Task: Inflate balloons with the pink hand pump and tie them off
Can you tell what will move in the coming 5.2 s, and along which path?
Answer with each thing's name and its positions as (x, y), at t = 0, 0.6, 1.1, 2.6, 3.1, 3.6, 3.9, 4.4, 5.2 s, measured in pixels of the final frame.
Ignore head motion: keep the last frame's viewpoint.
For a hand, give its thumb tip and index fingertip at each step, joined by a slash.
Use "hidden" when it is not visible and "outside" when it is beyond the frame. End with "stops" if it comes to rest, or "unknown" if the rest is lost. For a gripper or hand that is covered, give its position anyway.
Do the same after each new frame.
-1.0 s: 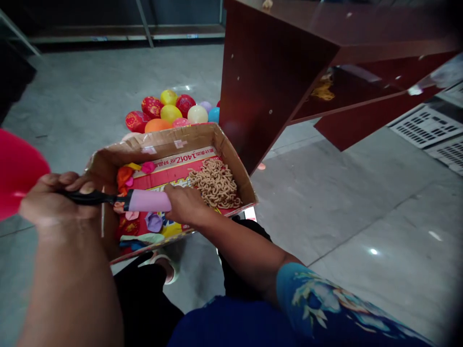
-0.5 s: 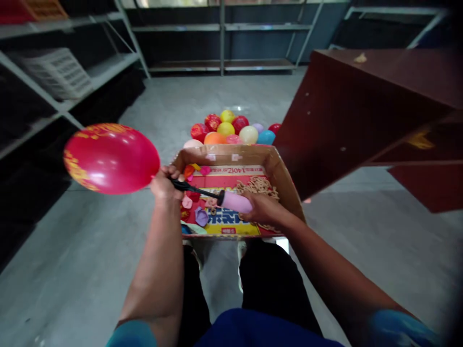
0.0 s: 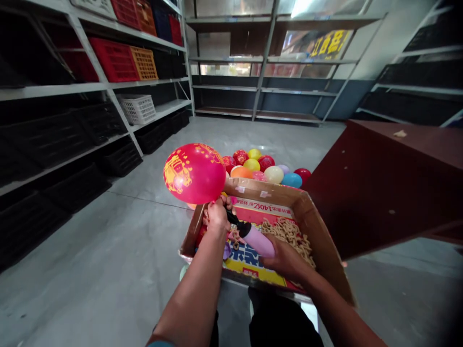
red balloon with gold print: (185, 176) (195, 175) (187, 176) (264, 186) (301, 198) (289, 178) (246, 166) (237, 172) (248, 180)
pink hand pump: (255, 238) (245, 235) (259, 246) (257, 269) stops
right hand: (264, 259)/(260, 245) (259, 255)/(257, 242) (274, 265)/(267, 250) (250, 227)/(243, 216) (267, 217)/(260, 216) unknown

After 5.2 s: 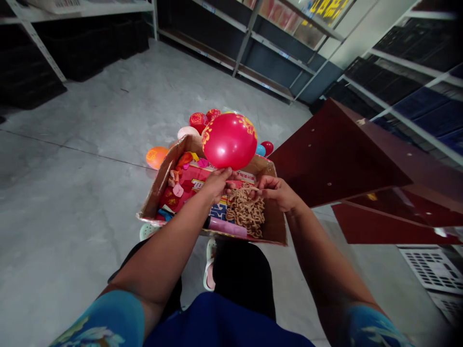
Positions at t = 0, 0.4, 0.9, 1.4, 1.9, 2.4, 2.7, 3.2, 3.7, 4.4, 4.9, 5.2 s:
red balloon with gold print: (229, 141) (243, 157) (246, 156) (262, 160) (219, 141) (238, 145) (219, 163) (229, 156) (229, 144) (230, 154) (231, 150) (241, 142)
tan string tie: (247, 188) (246, 176) (247, 172) (229, 173) (226, 173) (226, 176) (226, 176) (228, 173) (231, 176) (230, 175) (232, 176) (233, 178)
left hand: (233, 168)/(236, 173) (237, 175)/(237, 180) (235, 177)/(234, 185) (236, 179)/(232, 180) (229, 171)/(229, 173) (223, 169)/(225, 174) (219, 169)/(219, 178) (225, 171)/(226, 177) (229, 174)/(231, 179) (227, 171)/(228, 177) (228, 172)/(230, 180) (230, 172)/(231, 180)
right hand: (258, 193)/(262, 191) (257, 183)/(262, 181) (261, 165)/(263, 166) (228, 158)/(223, 154) (223, 178)/(225, 177) (226, 180)/(227, 182) (230, 180)/(232, 184) (228, 175)/(232, 175) (230, 176)/(234, 178) (231, 175)/(232, 173) (231, 176)/(236, 178) (237, 176)/(240, 176)

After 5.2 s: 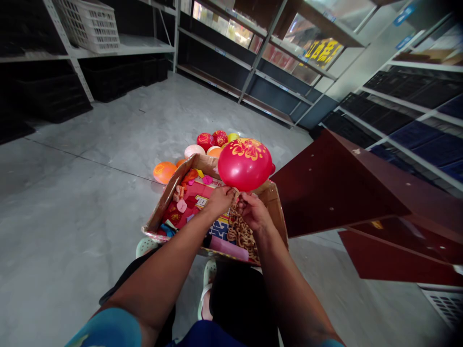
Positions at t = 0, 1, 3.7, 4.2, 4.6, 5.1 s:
red balloon with gold print: (245, 164) (231, 163) hidden hidden hidden hidden
pink hand pump: (226, 248) (226, 248) (217, 242) (245, 230) (235, 223) (230, 218)
left hand: (234, 190)/(235, 199) (233, 197)/(233, 198) (212, 174)/(216, 174) (197, 163)/(197, 162) (199, 165)/(198, 163) (207, 166)/(204, 168)
right hand: (241, 195)/(244, 196) (236, 190)/(236, 193) (226, 246)/(225, 240) (252, 242)/(243, 229) (241, 238)/(236, 225) (234, 234)/(232, 221)

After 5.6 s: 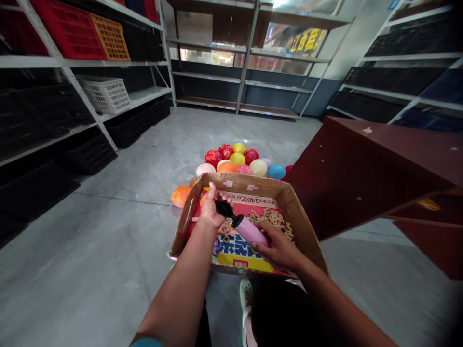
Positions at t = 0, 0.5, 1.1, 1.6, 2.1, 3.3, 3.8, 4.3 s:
pink hand pump: (246, 228) (248, 230) (240, 228) (249, 231) (232, 220) (257, 233) (240, 222) (257, 234)
orange balloon: (205, 200) (191, 192) (176, 184) (151, 186) (171, 183) (161, 184) (179, 180) (168, 182)
right hand: (253, 244)/(251, 230) (258, 252)/(255, 237) (248, 248)/(247, 237) (260, 250)/(255, 237) (241, 240)/(240, 227) unknown

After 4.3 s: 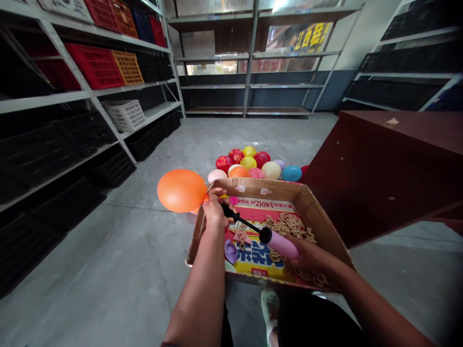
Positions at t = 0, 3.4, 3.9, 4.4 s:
pink hand pump: (275, 241) (266, 237) (260, 234) (257, 233)
orange balloon: (182, 191) (172, 184) (178, 181) (176, 184)
left hand: (219, 194)/(218, 189) (216, 195)/(211, 198) (221, 198)/(217, 200) (220, 197)/(216, 199)

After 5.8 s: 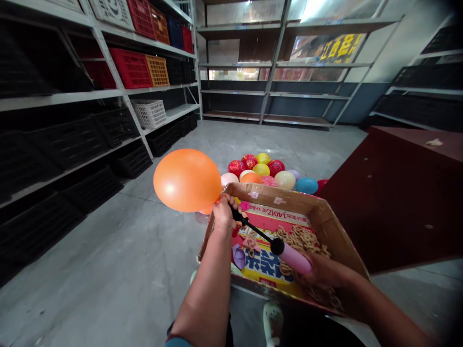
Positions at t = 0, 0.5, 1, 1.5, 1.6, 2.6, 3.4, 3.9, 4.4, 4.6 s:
pink hand pump: (288, 254) (268, 236) (297, 253) (282, 246) (288, 251) (286, 254) (268, 247) (269, 264) stops
orange balloon: (187, 180) (201, 175) (201, 182) (214, 169) (200, 167) (189, 177) (201, 176) (253, 171) (286, 194) (294, 193)
left hand: (231, 197)/(228, 200) (242, 202)/(239, 205) (240, 195)/(237, 200) (250, 198)/(247, 204) (244, 197)/(240, 202) (234, 198)/(231, 200) (238, 203)/(238, 205) (253, 210)/(252, 212) unknown
right hand: (305, 279)/(291, 263) (278, 262)/(269, 240) (304, 280)/(290, 254) (291, 274)/(277, 252) (300, 281)/(283, 255) (304, 280)/(285, 261) (254, 237)/(252, 238) (250, 248)/(247, 242) (263, 231)/(255, 228) (267, 226)/(260, 228)

